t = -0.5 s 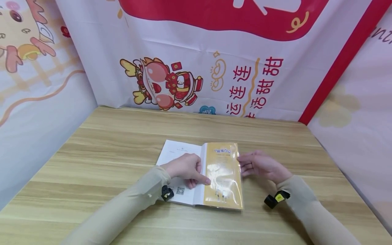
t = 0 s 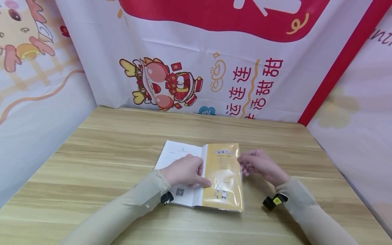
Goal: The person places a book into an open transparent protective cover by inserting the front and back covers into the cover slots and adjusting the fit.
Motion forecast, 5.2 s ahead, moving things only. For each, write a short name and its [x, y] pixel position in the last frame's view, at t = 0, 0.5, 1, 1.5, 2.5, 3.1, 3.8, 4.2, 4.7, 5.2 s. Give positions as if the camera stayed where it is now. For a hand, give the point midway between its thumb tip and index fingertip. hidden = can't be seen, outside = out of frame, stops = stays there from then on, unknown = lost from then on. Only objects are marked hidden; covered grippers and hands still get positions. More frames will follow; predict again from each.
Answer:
yellow book in clear protective cover: [201, 176] [201, 174] [197, 174] [190, 174] [183, 177] [180, 177] [179, 176] [191, 172] [196, 171] [196, 171]
left hand: [203, 180] [207, 164] [206, 157] [204, 158] [197, 160] [188, 156] [185, 147] [189, 146] [193, 148] [191, 150]
right hand: [234, 162] [234, 158] [223, 151] [213, 150] [201, 148] [199, 155] [207, 154] [210, 158] [215, 156] [215, 156]

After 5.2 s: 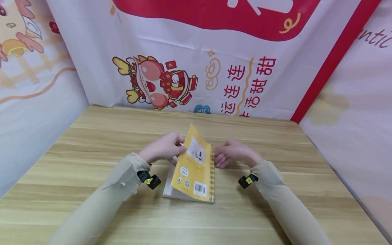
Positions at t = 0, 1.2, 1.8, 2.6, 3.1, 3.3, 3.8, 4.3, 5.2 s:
left hand: [187, 149] [176, 157] [174, 160] [173, 161] [173, 163] [174, 163] [177, 159] [172, 157] [172, 151]
right hand: [211, 154] [209, 155] [209, 156] [209, 155] [209, 156] [210, 156] [220, 153] stops

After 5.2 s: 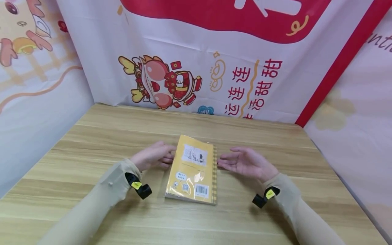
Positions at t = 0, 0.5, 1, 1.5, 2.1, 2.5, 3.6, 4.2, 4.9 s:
yellow book in clear protective cover: [194, 169] [195, 170] [196, 169] [200, 169] [201, 167] [201, 162] stops
left hand: [175, 151] [177, 153] [180, 155] [184, 160] [186, 159] [188, 153] [188, 146] [189, 147] [187, 143]
right hand: [223, 152] [223, 152] [216, 155] [213, 158] [214, 156] [215, 151] [217, 143] stops

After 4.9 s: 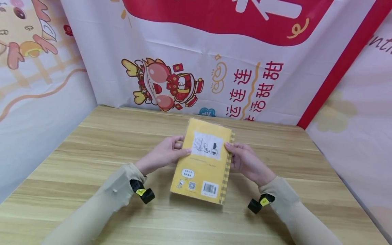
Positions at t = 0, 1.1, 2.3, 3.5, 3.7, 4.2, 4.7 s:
yellow book in clear protective cover: [203, 161] [202, 137] [198, 134] [204, 131] stops
left hand: [188, 144] [194, 146] [189, 142] [193, 138] [193, 137] stops
right hand: [219, 145] [219, 135] [212, 139] [217, 129] [218, 128] [221, 127] [217, 132]

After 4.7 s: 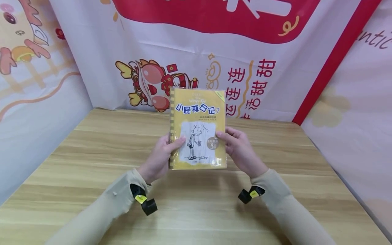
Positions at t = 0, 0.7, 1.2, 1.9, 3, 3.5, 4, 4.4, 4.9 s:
yellow book in clear protective cover: [198, 129] [199, 131] [198, 135] [198, 141] [198, 147] [199, 150] [200, 152] [201, 153] [202, 157]
left hand: [185, 135] [186, 136] [186, 139] [184, 142] [178, 144] [177, 146] [178, 149] [178, 151] [179, 155]
right hand: [212, 130] [211, 133] [211, 136] [210, 140] [211, 148] [212, 150] [215, 153] [216, 156] [216, 158]

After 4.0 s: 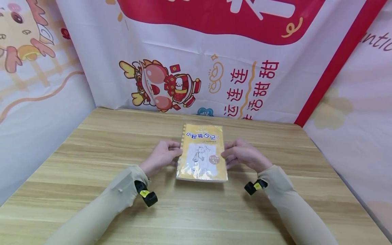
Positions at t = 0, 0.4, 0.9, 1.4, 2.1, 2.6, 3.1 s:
yellow book in clear protective cover: [202, 152] [203, 153] [204, 157] [203, 160] stops
left hand: [180, 149] [180, 151] [182, 155] [182, 157] stops
right hand: [217, 154] [218, 156] [218, 159] [217, 161] [217, 163] stops

